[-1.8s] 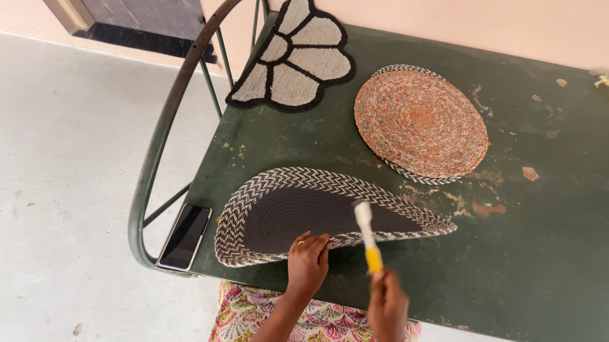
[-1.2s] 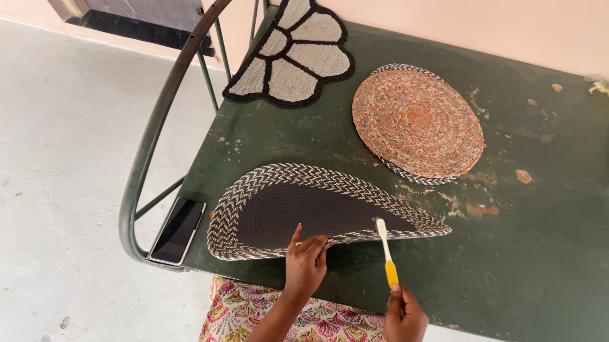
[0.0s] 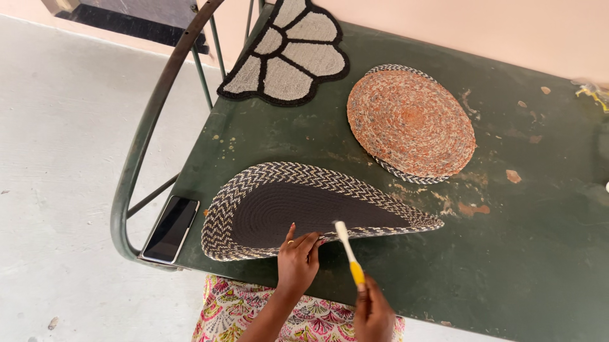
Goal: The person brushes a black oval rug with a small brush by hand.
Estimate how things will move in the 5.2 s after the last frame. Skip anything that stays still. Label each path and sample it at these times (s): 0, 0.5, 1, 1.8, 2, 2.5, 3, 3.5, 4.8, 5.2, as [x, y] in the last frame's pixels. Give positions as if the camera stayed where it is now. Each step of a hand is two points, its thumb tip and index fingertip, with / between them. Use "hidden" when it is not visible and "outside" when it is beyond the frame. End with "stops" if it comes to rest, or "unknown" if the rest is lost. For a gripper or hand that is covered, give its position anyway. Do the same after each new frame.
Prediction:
black oval rug with zigzag border: [301, 211] [303, 211] [299, 209] [300, 210] [302, 211] [296, 211] [300, 212] [319, 212] [312, 218] [311, 219]
yellow and white toothbrush: [350, 255] [355, 248] [418, 245] [398, 244] [329, 254] [413, 246] [407, 213] [405, 246] [386, 238] [373, 241]
left hand: [317, 239]/[318, 237] [316, 237]/[319, 235] [314, 234]/[317, 232] [314, 237]/[317, 234] [315, 238]/[317, 235] [309, 238]/[312, 235] [303, 236]/[308, 236] [308, 215]/[311, 209] [319, 234]/[318, 228] [318, 237]/[317, 231]
right hand: [362, 287]/[365, 275] [360, 283]/[364, 268] [407, 277]/[421, 262] [389, 282]/[398, 263] [341, 291]/[345, 267] [407, 275]/[420, 258] [400, 235]/[412, 225] [401, 258]/[414, 257] [388, 274]/[389, 267] [387, 276]/[388, 265]

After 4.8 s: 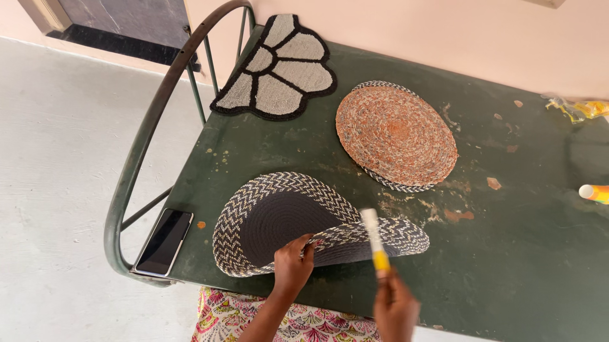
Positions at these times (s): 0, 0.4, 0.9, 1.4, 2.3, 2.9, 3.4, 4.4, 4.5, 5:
yellow and white toothbrush: [376, 243] [365, 247] [329, 257] [339, 258] [404, 246] [377, 248] [360, 250] [414, 244] [414, 241] [404, 223]
left hand: [312, 242]/[311, 236] [312, 245]/[310, 239] [313, 252]/[312, 244] [315, 251]/[316, 241] [312, 251]/[313, 243] [311, 249]/[311, 243] [307, 247]/[307, 241] [308, 250]/[310, 245] [308, 251]/[312, 245] [284, 240]/[286, 232]
right hand: [379, 278]/[380, 271] [379, 280]/[379, 269] [349, 289]/[347, 278] [361, 289]/[361, 277] [408, 279]/[411, 271] [388, 288]/[389, 274] [375, 290]/[373, 275] [414, 274]/[423, 260] [402, 264]/[420, 251] [386, 244]/[396, 241]

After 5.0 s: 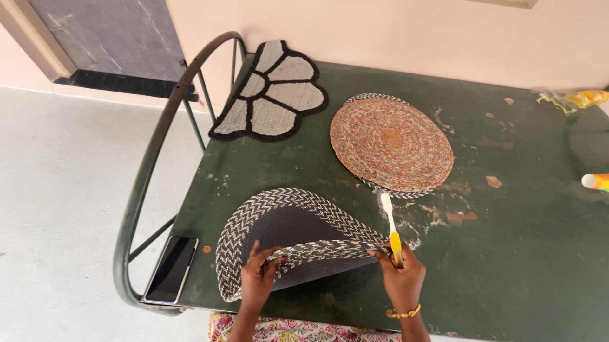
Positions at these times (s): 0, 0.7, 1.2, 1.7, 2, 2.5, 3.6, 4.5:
black oval rug with zigzag border: [300, 241] [284, 245] stops
yellow and white toothbrush: [392, 228] [330, 258] [384, 244] [360, 248] [352, 252] [379, 243] [327, 261] [390, 255]
left hand: [277, 256]/[278, 248] [298, 256]/[300, 250] [291, 258]/[295, 249] [290, 256]/[294, 247] [293, 256]/[296, 247] [294, 254]/[296, 250] [294, 257]/[294, 254] [292, 262]/[298, 253]
right hand: [377, 251]/[386, 247] [346, 290]/[346, 270] [389, 279]/[389, 268] [369, 288]/[367, 275] [363, 291]/[359, 282] [381, 275]/[382, 262] [347, 300]/[343, 281] [400, 284]/[402, 268]

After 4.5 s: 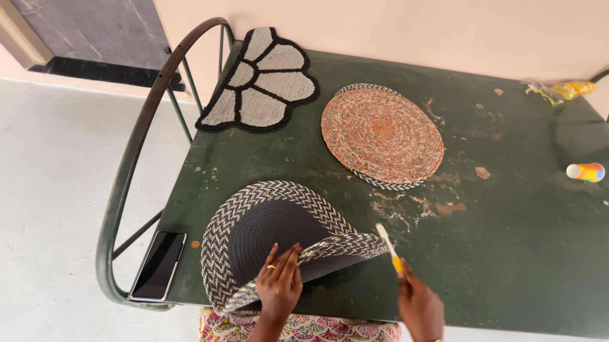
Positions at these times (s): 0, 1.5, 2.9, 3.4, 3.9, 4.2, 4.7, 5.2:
black oval rug with zigzag border: [284, 239] [286, 239] [295, 230] [295, 233] [295, 234] [297, 235] [292, 234] [291, 234]
yellow and white toothbrush: [390, 249] [394, 254] [381, 242] [321, 261] [365, 263] [322, 264] [339, 267] [366, 265]
left hand: [292, 257]/[298, 249] [285, 254]/[292, 245] [307, 245]/[304, 237] [302, 245]/[302, 243] [297, 248]/[297, 245] [299, 249]/[298, 246] [293, 247]/[293, 244] [292, 248]/[291, 245]
right hand: [400, 278]/[402, 261] [393, 286]/[397, 281] [368, 256]/[378, 252] [328, 291]/[319, 291] [359, 290]/[348, 292] [328, 293]/[317, 294] [344, 300]/[334, 292] [368, 292]/[358, 288]

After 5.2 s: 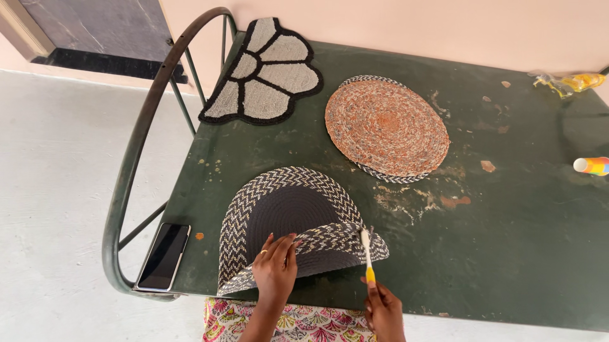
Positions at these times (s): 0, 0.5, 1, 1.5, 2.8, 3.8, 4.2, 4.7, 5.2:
yellow and white toothbrush: [368, 258] [322, 258] [326, 258] [371, 257] [335, 258] [371, 253] [340, 252] [317, 258] [364, 256]
left hand: [294, 240]/[293, 237] [294, 241]/[294, 239] [296, 243]/[296, 239] [299, 246]/[299, 241] [309, 249]/[309, 255] [293, 243]/[291, 247] [291, 245]/[289, 247] [295, 245]/[294, 248] [295, 245]/[294, 248]
right hand: [370, 285]/[359, 280] [332, 292]/[324, 286] [339, 294]/[331, 283] [376, 286]/[372, 274] [354, 299]/[350, 283] [370, 291]/[370, 272] [350, 292]/[345, 283] [333, 295]/[327, 280] [364, 295]/[363, 277]

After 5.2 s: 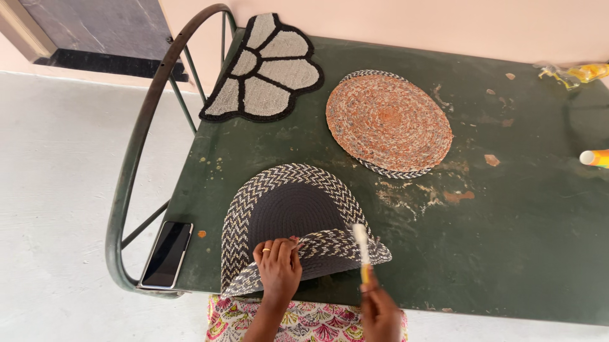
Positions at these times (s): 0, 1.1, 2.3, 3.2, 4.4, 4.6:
black oval rug with zigzag border: [296, 226] [298, 227] [297, 225] [333, 215] [328, 220] [326, 220]
yellow and white toothbrush: [364, 254] [332, 258] [385, 259] [443, 248] [361, 239] [381, 240]
left hand: [294, 244]/[293, 247] [295, 248]/[294, 250] [291, 246]/[292, 248] [311, 201]/[311, 203] [299, 237]/[294, 237] [299, 237]/[296, 239]
right hand: [363, 293]/[362, 275] [344, 298]/[339, 283] [385, 291]/[393, 276] [405, 249]/[418, 258] [373, 279]/[373, 262] [386, 280]/[387, 265]

